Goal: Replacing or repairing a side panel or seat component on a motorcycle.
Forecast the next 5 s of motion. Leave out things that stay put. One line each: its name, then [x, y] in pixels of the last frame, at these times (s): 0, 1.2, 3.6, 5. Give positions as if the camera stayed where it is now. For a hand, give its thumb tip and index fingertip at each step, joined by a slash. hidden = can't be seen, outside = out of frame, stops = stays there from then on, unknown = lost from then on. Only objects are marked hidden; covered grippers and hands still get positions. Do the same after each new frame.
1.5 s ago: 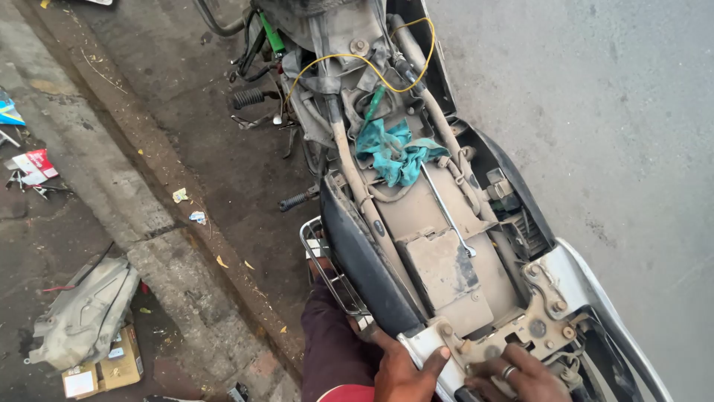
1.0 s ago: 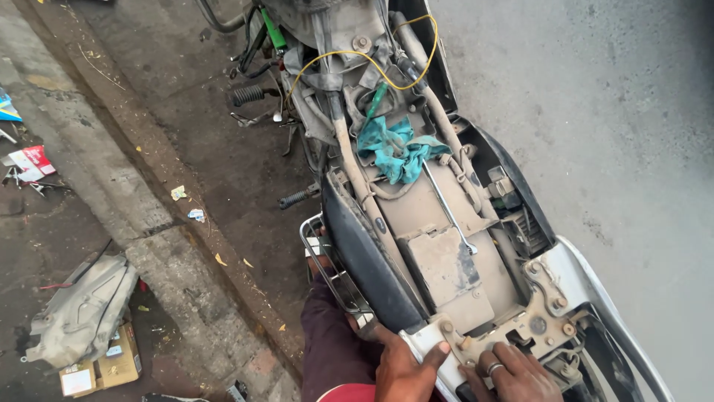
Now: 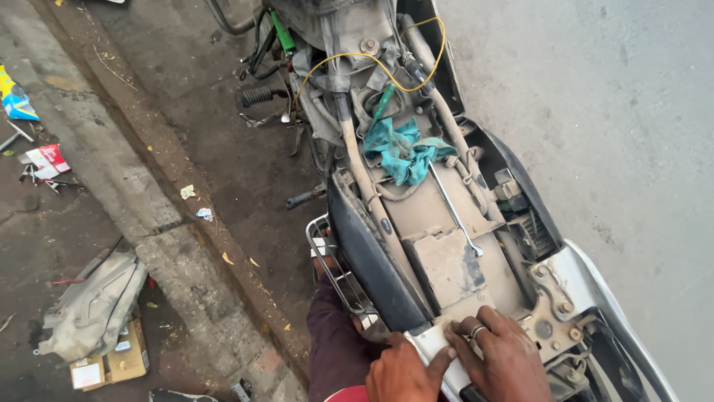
silver U-shaped grab rail: [631, 335] [593, 399] outside outside
left hand: [452, 354]/[399, 349] [565, 308]/[577, 288] [566, 304]/[583, 295] [561, 303]/[575, 292]
right hand: [451, 337]/[456, 322] outside outside outside

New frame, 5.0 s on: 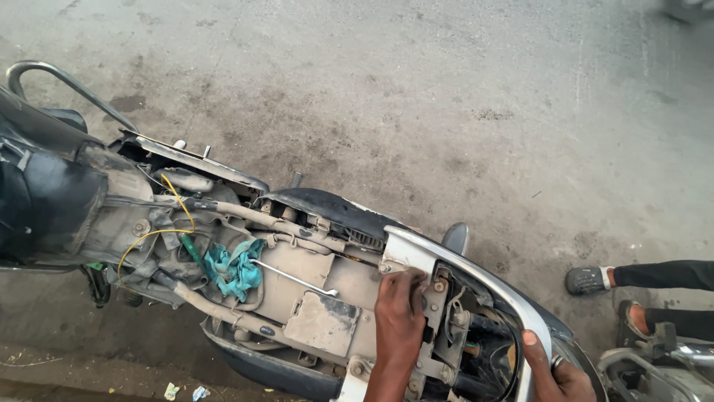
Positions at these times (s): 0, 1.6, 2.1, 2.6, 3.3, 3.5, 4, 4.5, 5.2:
left hand: [419, 287]/[419, 270] [395, 273]/[384, 262] [397, 279]/[383, 256] [389, 275]/[376, 260] [393, 274]/[381, 269] [393, 273]/[383, 271] [390, 277]/[377, 261] [389, 275]/[381, 264] [388, 280]/[389, 269]

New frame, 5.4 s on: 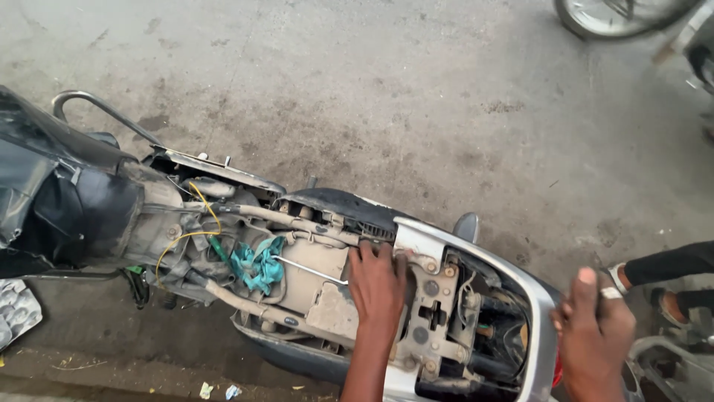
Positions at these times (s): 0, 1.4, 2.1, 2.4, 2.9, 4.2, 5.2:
left hand: [404, 257]/[390, 254] [365, 374]/[345, 390] [385, 365]/[368, 399] [383, 364]/[370, 399] [380, 363]/[369, 390] [377, 363]/[364, 390] [403, 374]/[391, 352]
right hand: [580, 276]/[563, 295] [407, 365]/[415, 342] [427, 369]/[415, 355] [428, 365]/[415, 348] [423, 366]/[407, 354] [412, 364]/[402, 344] [438, 331]/[448, 319]

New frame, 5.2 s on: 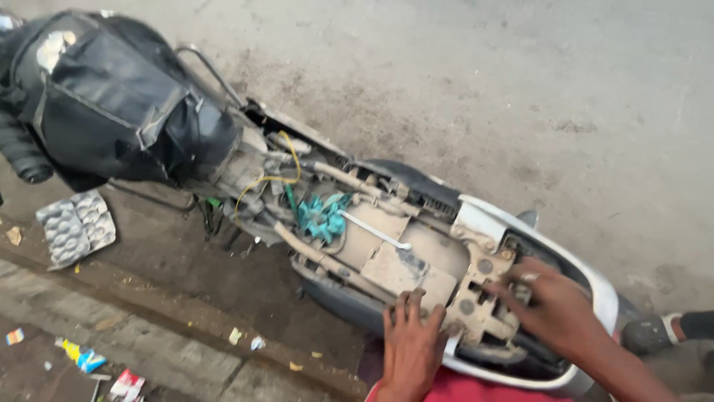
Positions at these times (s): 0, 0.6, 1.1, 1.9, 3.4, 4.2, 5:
silver U-shaped grab rail: [604, 304] [607, 328] [600, 320] [596, 322] [599, 324] [605, 323] [595, 318]
left hand: [447, 335]/[440, 313] [472, 347]/[464, 335] [473, 347]/[466, 339] [477, 349]/[468, 336] [472, 352]/[462, 331] [470, 348]/[463, 336] [453, 328]/[432, 316]
right hand: [494, 298]/[504, 291] [604, 285]/[629, 327] [572, 339]/[560, 370] [568, 349]/[563, 370] [569, 346]/[566, 372] [570, 343]/[571, 358] [566, 339]/[564, 363]

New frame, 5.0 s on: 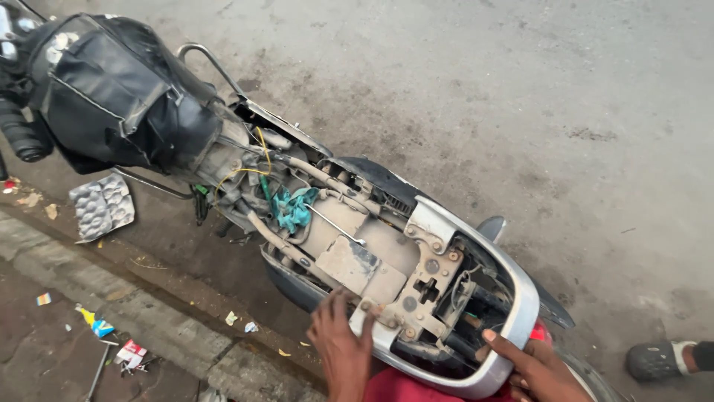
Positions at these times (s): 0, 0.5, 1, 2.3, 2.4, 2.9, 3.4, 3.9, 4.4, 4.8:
silver U-shaped grab rail: [522, 317] [531, 317] [535, 315] [519, 300] stops
left hand: [375, 309]/[360, 296] [372, 309]/[369, 299] [364, 312]/[364, 296] [380, 212]/[392, 203] [380, 209]/[391, 201] [386, 199]/[392, 196] [380, 206]/[393, 197] [375, 202]/[389, 198] [373, 201]/[387, 197] [378, 194]/[387, 189]
right hand: [492, 334]/[492, 360] [496, 345]/[511, 334] [501, 345]/[505, 353] [400, 234]/[408, 236] [395, 221]/[403, 224] [403, 208]/[411, 208] [399, 210]/[403, 201] [401, 208]/[405, 201] [397, 209]/[404, 204] [402, 215]/[408, 211]

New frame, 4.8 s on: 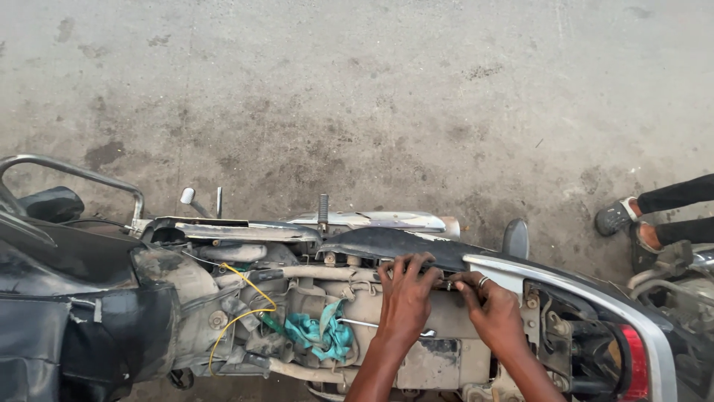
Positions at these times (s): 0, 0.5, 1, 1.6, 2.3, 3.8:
right hand: [459, 287]/[459, 277] [449, 289]/[453, 279] [448, 297]/[450, 288] [437, 301]/[445, 281] [440, 303]/[446, 273] [441, 296]/[448, 267]

